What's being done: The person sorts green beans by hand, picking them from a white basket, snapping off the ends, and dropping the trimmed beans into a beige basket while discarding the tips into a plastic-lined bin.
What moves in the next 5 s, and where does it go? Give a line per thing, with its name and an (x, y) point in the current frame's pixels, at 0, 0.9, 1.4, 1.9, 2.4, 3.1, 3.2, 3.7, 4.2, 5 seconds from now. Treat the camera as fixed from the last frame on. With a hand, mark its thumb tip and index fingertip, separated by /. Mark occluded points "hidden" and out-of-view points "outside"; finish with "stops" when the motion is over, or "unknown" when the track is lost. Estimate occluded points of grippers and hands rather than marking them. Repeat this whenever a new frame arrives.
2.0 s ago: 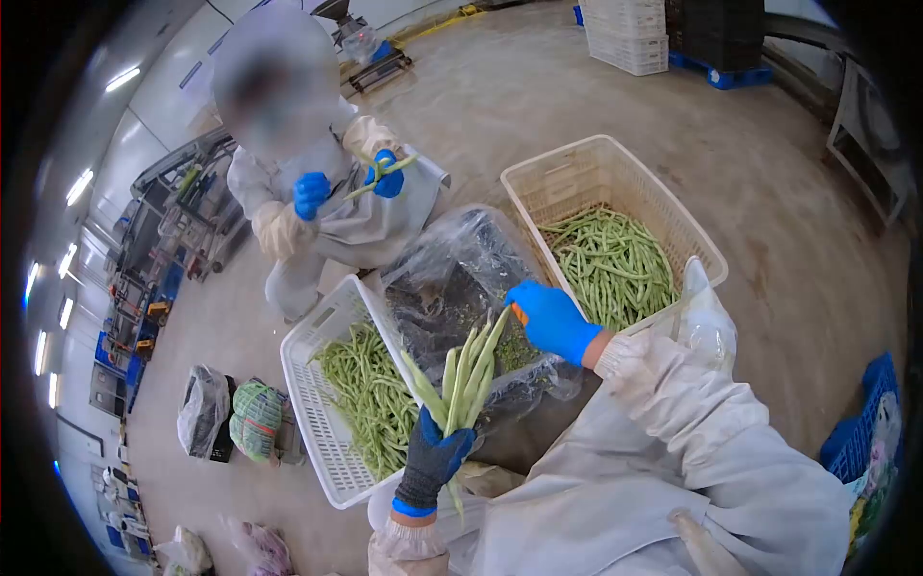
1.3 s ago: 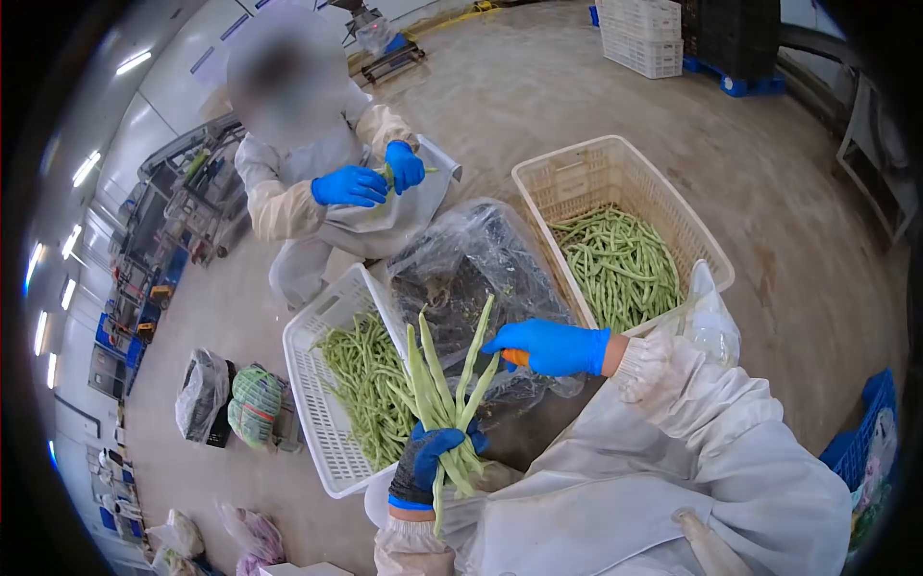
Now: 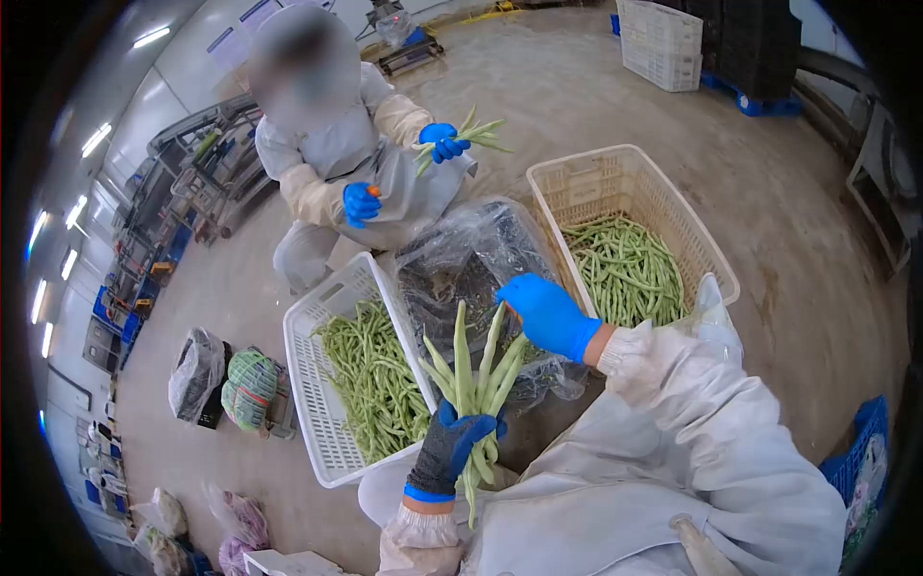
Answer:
bunch of green beans: (473, 396) (477, 404) (475, 401) (476, 404) (488, 411) (475, 401) (477, 400) (460, 399) (473, 407) (449, 371)
small orange-handled knife: (513, 312) (505, 319) (499, 324) (497, 340) (494, 358) (516, 331) (498, 363) (494, 363) (490, 363) (528, 287)
left hand: (490, 421)/(490, 402) (492, 430)/(496, 407) (489, 432)/(488, 409) (490, 428)/(487, 405) (482, 437)/(473, 410) (472, 430)/(454, 401) (472, 429)/(453, 398) (464, 419)/(430, 378) (459, 422)/(436, 370) (447, 407)/(418, 378)
right hand: (512, 313)/(503, 308) (499, 349)/(489, 347) (498, 318)/(471, 306) (510, 331)/(492, 328) (495, 354)/(470, 349) (518, 319)/(502, 310) (502, 351)/(482, 346) (491, 375)/(484, 371) (495, 355)/(475, 346) (523, 281)/(516, 262)

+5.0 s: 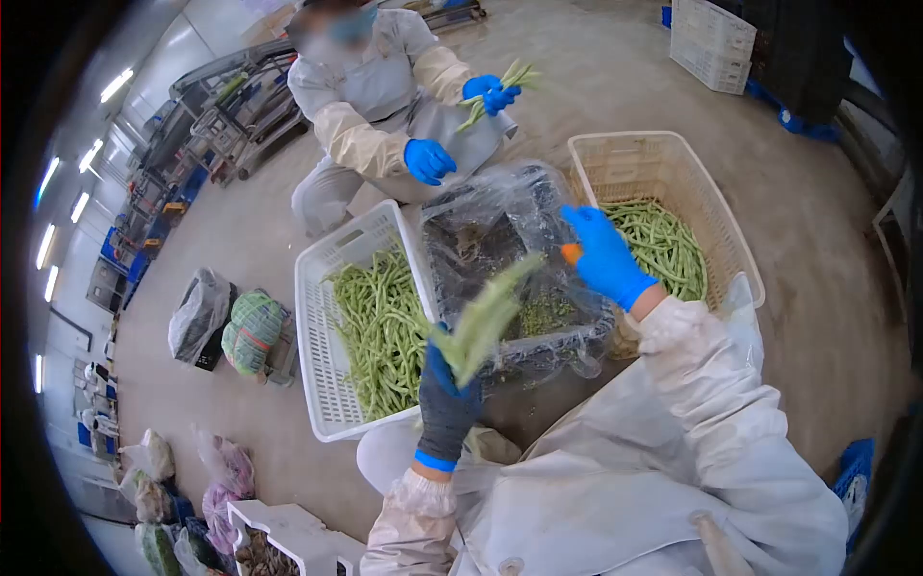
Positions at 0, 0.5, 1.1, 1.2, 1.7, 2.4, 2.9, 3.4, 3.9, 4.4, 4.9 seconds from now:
bunch of green beans: (476, 331) (416, 346) (438, 349) (439, 347) (447, 348) (430, 355) (439, 365) (444, 372) (414, 363) (420, 363) (393, 360)
small orange-handled knife: (571, 253) (515, 364) (553, 312) (524, 355) (523, 359) (522, 365) (527, 386) (577, 313) (500, 406) (519, 387) (546, 370)
left hand: (468, 369)/(442, 335) (424, 342)/(430, 325) (459, 360)/(463, 325) (460, 359)/(460, 320) (476, 359)/(473, 337) (432, 352)/(430, 318) (441, 370)/(459, 326) (443, 371)/(452, 331) (426, 354)/(433, 329) (430, 355)/(432, 334) (403, 345)/(401, 330)
right hand: (567, 246)/(562, 226) (507, 363)/(494, 352) (548, 301)/(537, 282) (525, 343)/(512, 328) (510, 371)/(509, 369) (518, 358)/(507, 342) (514, 390)/(506, 387) (568, 300)/(566, 286) (489, 406)/(480, 398) (510, 382)/(501, 374) (543, 368)/(528, 347)

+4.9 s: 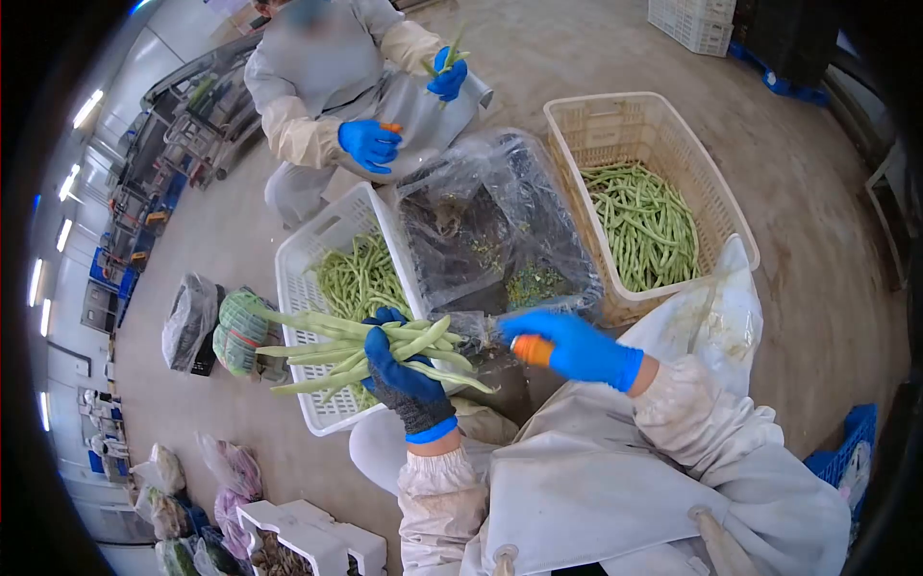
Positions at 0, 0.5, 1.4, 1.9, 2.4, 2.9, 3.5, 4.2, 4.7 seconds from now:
bunch of green beans: (368, 350) (364, 350) (325, 356) (345, 350) (326, 367) (366, 348) (387, 349) (372, 353) (612, 143)
small orange-handled knife: (529, 348) (506, 361) (528, 288) (452, 342) (532, 276) (444, 354) (512, 328) (524, 320) (538, 348)
left hand: (376, 334)/(374, 317) (377, 329)/(369, 317) (304, 345)/(308, 323) (330, 341)/(335, 314) (299, 358)/(295, 317) (343, 345)/(334, 297) (353, 334)/(360, 313) (345, 333)/(351, 313) (593, 186)/(600, 151)
right hand: (526, 346)/(509, 324) (499, 361)/(493, 357) (529, 284)/(518, 253) (447, 342)/(439, 329) (529, 283)/(519, 263) (435, 350)/(431, 341) (506, 323)/(492, 300) (519, 324)/(514, 316) (536, 347)/(528, 336)

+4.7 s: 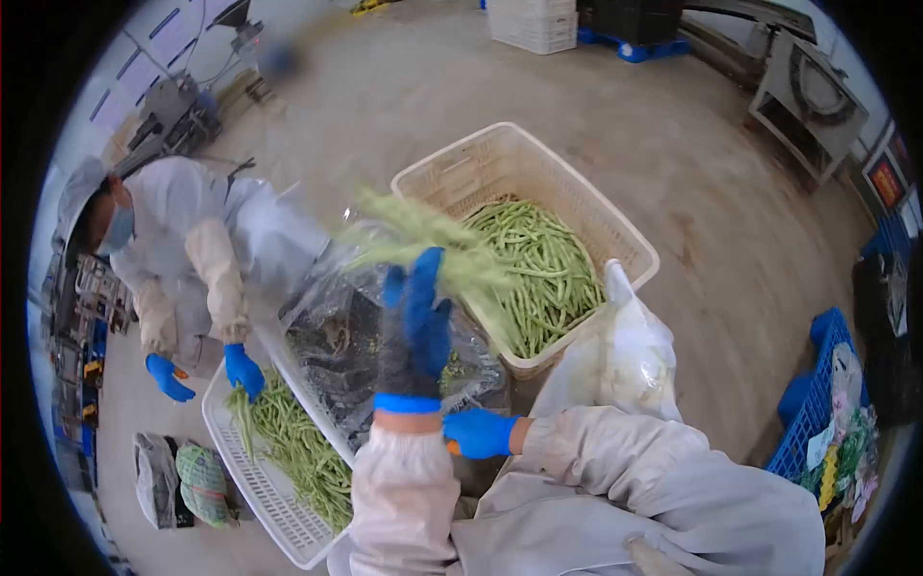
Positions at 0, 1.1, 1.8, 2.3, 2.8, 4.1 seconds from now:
bunch of green beans: hidden hidden (286, 476) (275, 493) (329, 496) (337, 497)
small orange-handled knife: (453, 446) (422, 413) (422, 413) (364, 420) (366, 456) (365, 415)
left hand: (427, 305)/(420, 266) (353, 428)/(336, 452) (300, 480)/(294, 475) (267, 486)/(260, 460) (334, 498)/(320, 460) (350, 507)/(329, 466)
right hand: (450, 447)/(440, 437) (417, 409)/(410, 394) (417, 410)/(411, 397) (356, 421)/(344, 397) (358, 460)/(350, 452) (359, 414)/(337, 408)

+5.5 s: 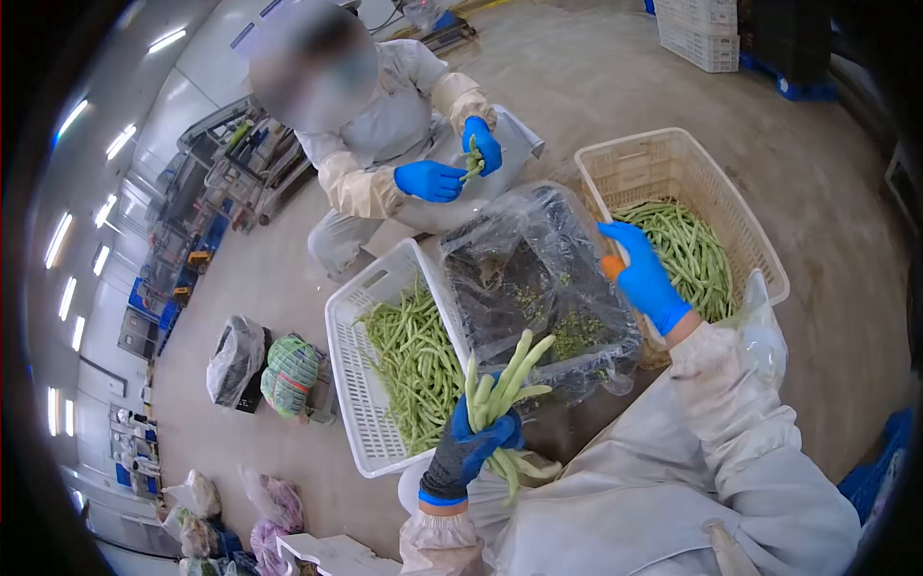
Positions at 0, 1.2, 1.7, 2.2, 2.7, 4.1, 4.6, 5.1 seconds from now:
bunch of green beans: (493, 408) (492, 403) (490, 409) (506, 408) (500, 390) (504, 389) (486, 397) (474, 400)
small orange-handled knife: (611, 266) (529, 384) (583, 307) (541, 351) (544, 367) (549, 363) (593, 301) (557, 342)
left hand: (507, 424)/(500, 383) (508, 403)/(497, 380) (508, 408)/(496, 384) (521, 407)/(515, 379) (505, 388)/(486, 360) (521, 386)/(487, 353) (496, 390)/(470, 362) (473, 393)/(465, 366)
right hand: (603, 259)/(598, 237) (528, 381)/(513, 371) (567, 313)/(553, 297) (529, 353)/(520, 348) (535, 362)/(526, 366) (541, 364)/(535, 358) (587, 294)/(577, 277) (557, 343)/(535, 334)

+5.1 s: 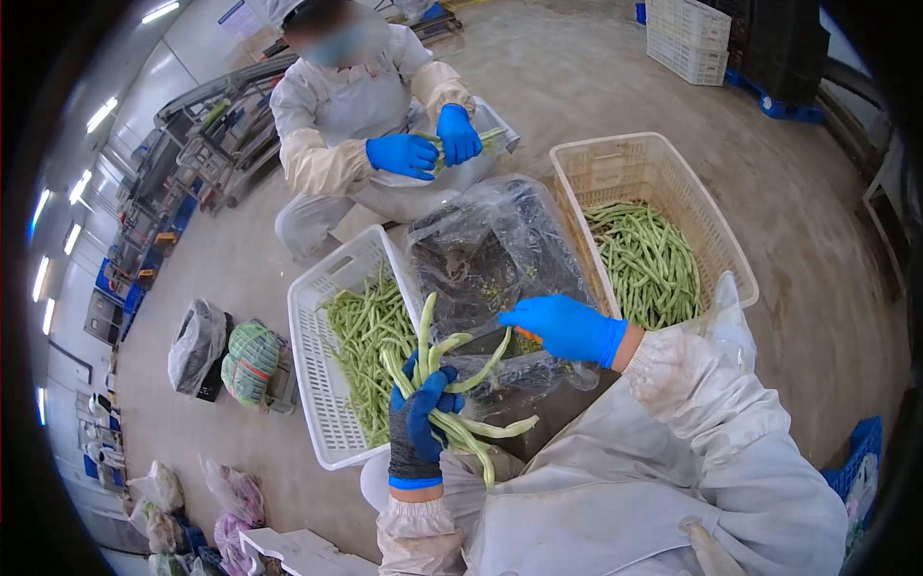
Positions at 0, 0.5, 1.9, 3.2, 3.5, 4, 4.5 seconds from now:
bunch of green beans: (440, 389) (431, 374) (445, 379) (406, 389) (423, 392) (427, 386) (390, 377)
small orange-handled knife: (526, 333) (528, 316) (512, 276) (557, 336) (498, 351) (503, 352) (556, 277)
left hand: (439, 381)/(431, 353) (438, 367)/(413, 342) (450, 373)/(434, 353) (376, 375)/(374, 362) (376, 373)/(389, 363) (391, 370)/(404, 358) (357, 371)/(359, 361)
right hand: (526, 333)/(504, 323) (526, 315)/(503, 290) (512, 274)/(505, 261) (543, 336)/(534, 324) (490, 351)/(469, 329) (489, 356)/(479, 345) (554, 262)/(542, 237)

